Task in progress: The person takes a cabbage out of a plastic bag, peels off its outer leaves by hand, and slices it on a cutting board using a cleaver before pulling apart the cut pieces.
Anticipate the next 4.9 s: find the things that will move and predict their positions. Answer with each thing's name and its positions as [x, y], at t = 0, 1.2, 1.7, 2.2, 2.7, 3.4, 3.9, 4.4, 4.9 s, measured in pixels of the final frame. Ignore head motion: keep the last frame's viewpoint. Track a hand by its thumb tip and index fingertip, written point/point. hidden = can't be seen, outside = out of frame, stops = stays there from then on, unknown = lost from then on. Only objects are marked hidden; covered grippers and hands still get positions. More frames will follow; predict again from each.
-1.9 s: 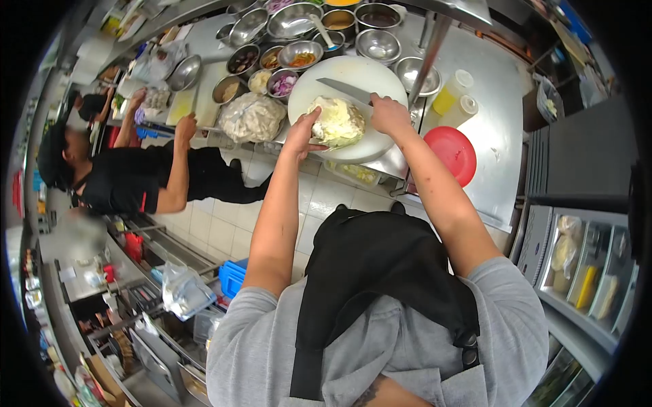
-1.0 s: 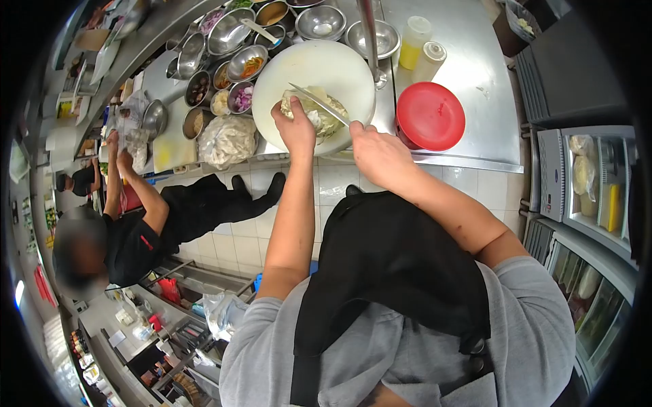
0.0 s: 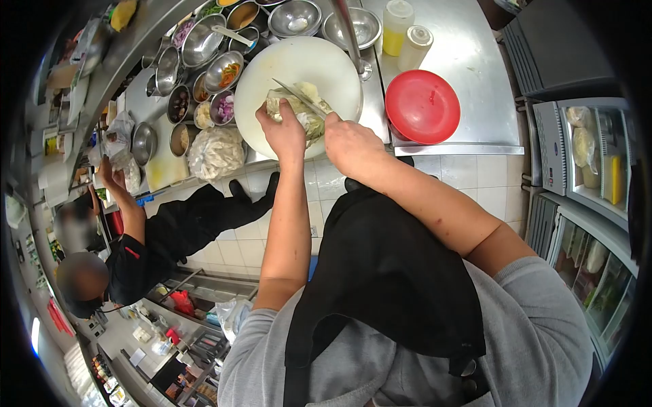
steel cleaver: [304, 100] [306, 89] [340, 89] [359, 107] [351, 121] [355, 173] [337, 298] [354, 342] [294, 294]
pale green cabbage: [301, 110] [268, 114] [259, 106] stops
cabbage core trimmings: hidden hidden [318, 106] [318, 106] [327, 92] [308, 146] [306, 318] [361, 336] hidden
left hand: [283, 100]/[267, 101] [254, 116]/[240, 110] [238, 103]/[228, 98] [330, 111]/[296, 105] [338, 93]/[323, 78] [318, 141]/[297, 131] [308, 305]/[298, 312] [358, 333]/[359, 335] [343, 301]/[345, 309]
right hand: [337, 138]/[339, 130] [340, 116]/[339, 108] [360, 113]/[367, 117] [374, 125]/[381, 131] [362, 138]/[365, 145] [358, 178]/[361, 180] [339, 296]/[344, 292] [353, 336]/[356, 330] [316, 288]/[329, 283]

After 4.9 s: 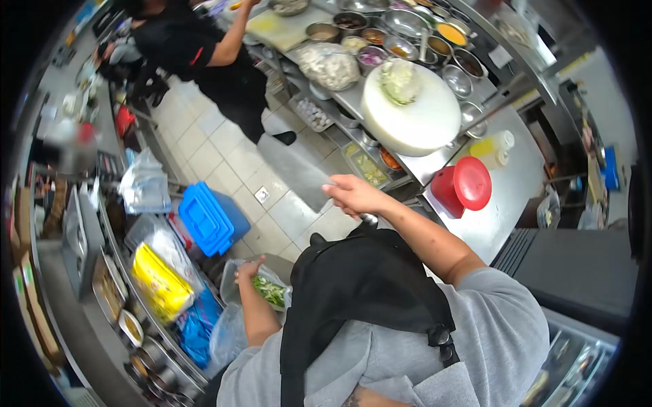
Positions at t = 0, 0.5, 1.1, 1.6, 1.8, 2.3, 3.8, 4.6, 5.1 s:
steel cleaver: [301, 175] [446, 139] [460, 127] [466, 123] [464, 125] [454, 128] [465, 137] [462, 132] [461, 124]
pale green cabbage: [400, 81] [400, 81] [408, 83] [417, 107] stops
large outer cabbage leaf: hidden hidden hidden hidden hidden hidden hidden [424, 84] [407, 79]
left hand: [255, 254]/[246, 264] [377, 83]/[364, 85] [408, 78]/[402, 71] [402, 108]/[425, 95] [396, 109]/[422, 100] [387, 111]/[411, 85] [440, 106]/[442, 110] [442, 91]/[440, 84] [422, 79]/[417, 73]
right hand: [325, 189]/[336, 198] [449, 164]/[445, 171] [460, 148]/[457, 155] [463, 142]/[459, 147] [462, 145]/[458, 150] [456, 146]/[455, 153] [463, 158]/[460, 165] [462, 153]/[460, 161] [462, 146]/[460, 154]

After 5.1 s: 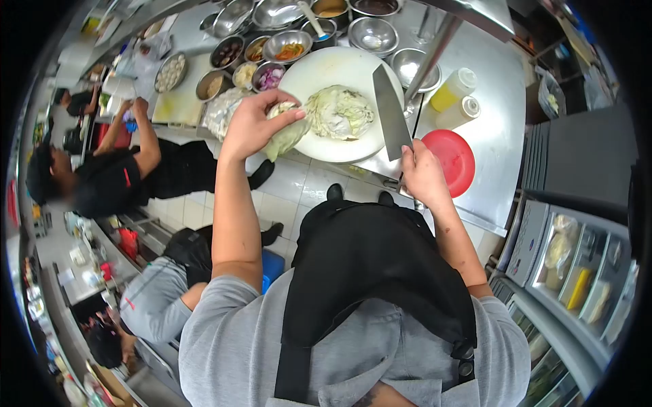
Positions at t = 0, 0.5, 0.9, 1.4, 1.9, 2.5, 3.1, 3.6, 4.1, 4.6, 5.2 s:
steel cleaver: [392, 117] [391, 114] [389, 100] [404, 120] [424, 136] [416, 137] [414, 137] [416, 138] [413, 132] [393, 110] [382, 102]
large outer cabbage leaf: [286, 132] [308, 301] hidden hidden hidden hidden hidden hidden hidden hidden hidden
small torn cabbage leaf: hidden hidden hidden hidden hidden [342, 84] [349, 90] [342, 84] [333, 78] [289, 294] hidden
left hand: [302, 118]/[295, 108] [301, 285]/[296, 293] [302, 316]/[290, 322] [342, 129]/[348, 110] [346, 111]/[351, 101] [341, 67]/[340, 67] [354, 99]/[350, 92] [356, 91]/[348, 82] [348, 90]/[340, 86] [296, 296]/[297, 295] [298, 330]/[300, 334]
right hand: [405, 148]/[410, 156] [411, 131]/[416, 142] [410, 122]/[412, 125] [420, 149]/[419, 161] [434, 168]/[431, 175] [426, 170]/[428, 179] [422, 173]/[424, 181] [424, 173]/[427, 182] [422, 168]/[423, 174] [421, 132]/[424, 141] [411, 119]/[419, 132]

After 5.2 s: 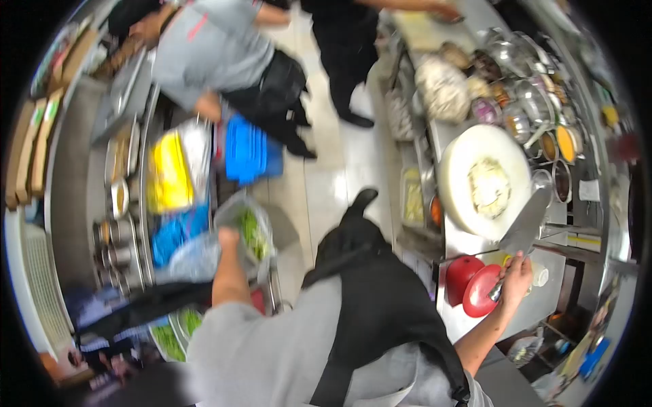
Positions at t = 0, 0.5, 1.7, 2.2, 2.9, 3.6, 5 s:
steel cleaver: [525, 226] [525, 232] [511, 204] [510, 199] [503, 193] [511, 201] [492, 213]
pale green cabbage: [489, 187] [489, 187] [488, 190] [486, 192] [493, 194] [476, 179] [475, 178]
left hand: [237, 228]/[232, 231] [355, 186]/[341, 179] [504, 177]/[509, 174] [504, 182]/[510, 180] [498, 183]/[505, 180] [497, 188]/[498, 160] [494, 179]/[492, 150]
right hand: [521, 252]/[513, 262] [516, 254]/[506, 262] [501, 232]/[498, 239] [503, 229]/[504, 229] [490, 220]/[491, 219] [499, 227]/[497, 226] [473, 233]/[469, 234]

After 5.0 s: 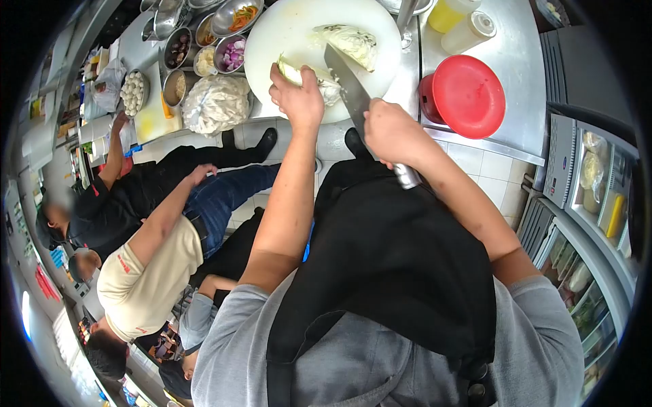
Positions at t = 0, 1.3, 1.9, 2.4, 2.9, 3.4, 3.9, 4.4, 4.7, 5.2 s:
steel cleaver: [350, 92] [399, 68] [370, 69] [357, 52] [347, 56] [370, 70] [324, 73] [302, 76] [298, 68] [308, 50]
pale green cabbage: [311, 84] [279, 75] [279, 75] [279, 75] [279, 75] [285, 73] [294, 80] [304, 78] [305, 78] [299, 77]
small cabbage scrap: hidden hidden [320, 99] [350, 262] hidden hidden hidden hidden hidden hidden
left hand: [305, 69]/[268, 68] [333, 93]/[339, 80] [343, 112]/[341, 111] [348, 263]/[349, 261] [331, 237]/[323, 234] [272, 60]/[253, 59] [270, 74]/[268, 63] [288, 69]/[289, 58] [289, 70]/[290, 58] [282, 83]/[275, 60]
right hand: [373, 134]/[376, 132] [425, 93]/[430, 94] [396, 80]/[406, 65] [380, 54]/[385, 47] [374, 65]/[383, 60] [404, 88]/[412, 87] [365, 98]/[374, 94] [349, 109]/[352, 100] [335, 98]/[338, 92] [343, 79]/[349, 73]

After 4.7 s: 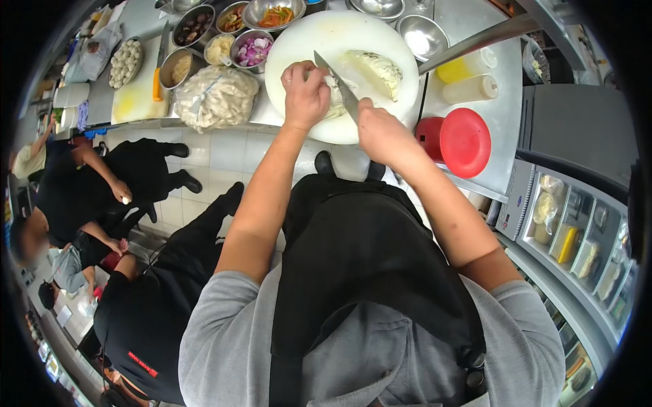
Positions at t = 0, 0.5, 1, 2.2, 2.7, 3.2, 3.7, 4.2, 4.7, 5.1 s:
steel cleaver: [340, 86] [356, 73] [342, 97] [355, 76] [373, 82] [363, 86] [328, 102] [312, 108] [313, 101] [323, 90]
left hand: [323, 84]/[328, 74] [316, 95]/[314, 71] [314, 85]/[317, 76] [286, 100]/[285, 83] [307, 101]/[299, 75] [299, 100]/[293, 83] [294, 102]/[288, 84] [298, 100]/[296, 88] [299, 101]/[298, 91] [299, 103]/[291, 82]
right hand: [370, 124]/[369, 119] [380, 109]/[384, 104] [382, 139]/[381, 128] [383, 108]/[391, 106] [402, 112]/[407, 108] [393, 120]/[398, 115] [362, 135]/[370, 130] [355, 157]/[355, 145] [346, 143]/[346, 135] [355, 126]/[362, 122]

